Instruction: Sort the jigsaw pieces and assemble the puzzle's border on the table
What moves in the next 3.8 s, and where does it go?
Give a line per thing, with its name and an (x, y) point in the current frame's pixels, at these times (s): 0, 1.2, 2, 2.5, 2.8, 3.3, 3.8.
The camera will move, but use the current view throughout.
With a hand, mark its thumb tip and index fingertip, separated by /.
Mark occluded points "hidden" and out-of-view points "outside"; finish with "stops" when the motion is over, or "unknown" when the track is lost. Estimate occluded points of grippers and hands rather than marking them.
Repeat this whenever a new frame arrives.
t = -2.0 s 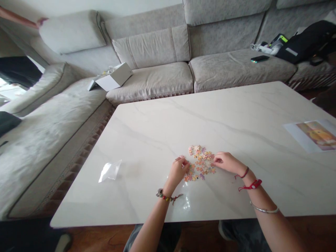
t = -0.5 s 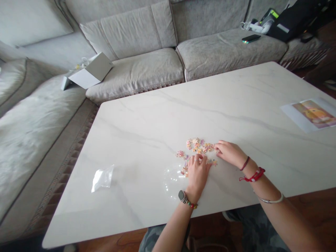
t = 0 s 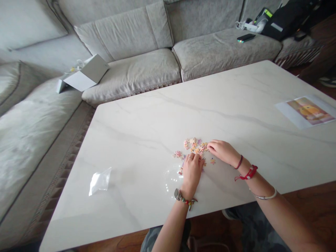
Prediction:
pile of colorful jigsaw pieces: (195, 153) (196, 153) (193, 160) (195, 158) stops
left hand: (201, 161)/(201, 162) (193, 160)/(194, 164) (178, 154)/(181, 154) (180, 155)/(183, 154) (190, 157)/(192, 150) (190, 155)/(191, 149) (191, 152)/(191, 152)
right hand: (209, 147)/(210, 152) (206, 162)/(207, 165) (196, 140)/(196, 144) (202, 147)/(200, 147) (197, 143)/(196, 145) (208, 146)/(203, 148) (195, 146)/(193, 147)

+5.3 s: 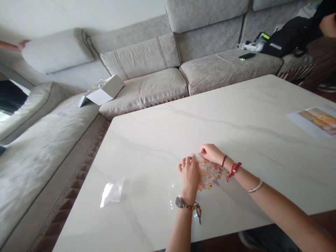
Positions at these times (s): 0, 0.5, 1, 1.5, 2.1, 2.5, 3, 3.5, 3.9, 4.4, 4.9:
left hand: (196, 163)/(195, 156) (193, 162)/(194, 158) (192, 162)/(194, 158) (191, 163)/(193, 160) (188, 165)/(192, 162) (188, 165)/(191, 162) (184, 169)/(186, 163) (190, 197)/(191, 188) (186, 178)/(187, 172) (197, 182)/(198, 176) (200, 185)/(198, 175)
right hand: (204, 155)/(202, 154) (205, 152)/(206, 155) (209, 155)/(207, 156) (204, 153)/(201, 153) (203, 154)/(201, 156) (193, 158)/(192, 159) (202, 155)/(199, 156) (238, 180)/(232, 180) (236, 163)/(233, 158) (232, 169)/(227, 165) (231, 168)/(227, 164)

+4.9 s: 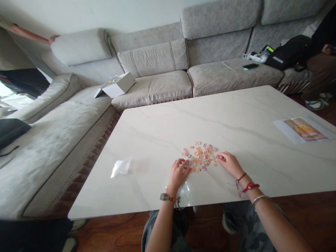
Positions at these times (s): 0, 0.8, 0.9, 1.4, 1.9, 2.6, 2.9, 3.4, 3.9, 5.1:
pile of colorful jigsaw pieces: (201, 156) (197, 153) (196, 153) (196, 149) (195, 145) (195, 146) stops
left hand: (190, 168)/(190, 161) (193, 158)/(188, 148) unknown
right hand: (218, 159)/(216, 156) (204, 157)/(200, 147) (202, 155)/(199, 146) (203, 170)/(197, 161) (200, 159)/(194, 151) (209, 151)/(210, 140) (207, 147)/(206, 147) (199, 165)/(198, 167) (205, 142)/(205, 138) (196, 150)/(195, 145)

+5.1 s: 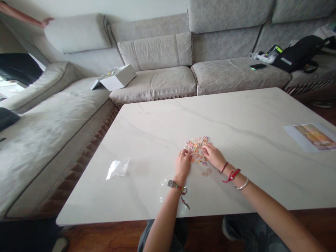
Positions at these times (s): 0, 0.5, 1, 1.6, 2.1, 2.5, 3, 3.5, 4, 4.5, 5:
left hand: (191, 157)/(193, 153) (192, 156)/(194, 154) (188, 155)/(191, 155) (190, 156)/(193, 156) (191, 156)/(194, 156) (191, 156)/(193, 155) (191, 156)/(195, 155) (193, 161)/(194, 162) (199, 175)/(201, 171) (200, 175)/(203, 174) (180, 157)/(183, 154)
right hand: (201, 154)/(201, 148) (210, 170)/(208, 171) (197, 153)/(196, 155) (211, 149)/(209, 150) (201, 156)/(201, 155) (201, 155)/(201, 154) (213, 180)/(213, 176) (215, 161)/(216, 160) (216, 160)/(215, 160) (213, 174)/(210, 174) (207, 156)/(204, 157)

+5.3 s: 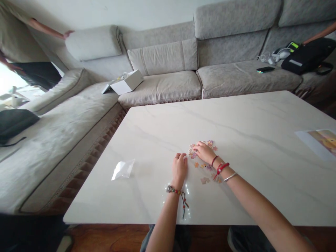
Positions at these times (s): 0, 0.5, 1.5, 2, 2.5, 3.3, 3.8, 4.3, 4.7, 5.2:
left hand: (185, 159)/(187, 156) (185, 156)/(190, 152) (178, 157)/(179, 156) (186, 154)/(186, 153) (184, 154)/(185, 151) (187, 156)/(187, 153) (202, 168)/(204, 167) (196, 160)/(198, 161) (192, 158)/(193, 158) (190, 159)/(192, 159)
right hand: (196, 151)/(193, 152) (197, 152)/(194, 152) (214, 173)/(211, 173) (215, 175)/(213, 176) (212, 157)/(210, 159) (214, 177)/(213, 178) (209, 159)/(208, 161) (201, 150)/(202, 153) (207, 149)/(203, 150) (201, 143)/(200, 145)

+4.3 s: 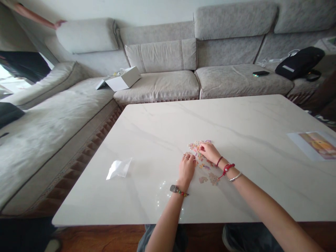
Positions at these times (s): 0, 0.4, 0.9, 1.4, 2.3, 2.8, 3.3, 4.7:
left hand: (195, 160)/(197, 161) (191, 158)/(192, 157) (189, 159)/(191, 158) (188, 160)/(191, 159) (190, 159)/(193, 158) (191, 159)/(193, 158) (192, 158)/(194, 156) (192, 158)/(194, 154)
right hand: (200, 150)/(200, 153) (206, 149)/(202, 150) (200, 143)/(199, 145) (223, 154)/(219, 155) (207, 160)/(206, 157) (221, 173)/(220, 170) (221, 156)/(220, 153) (221, 181)/(220, 179)

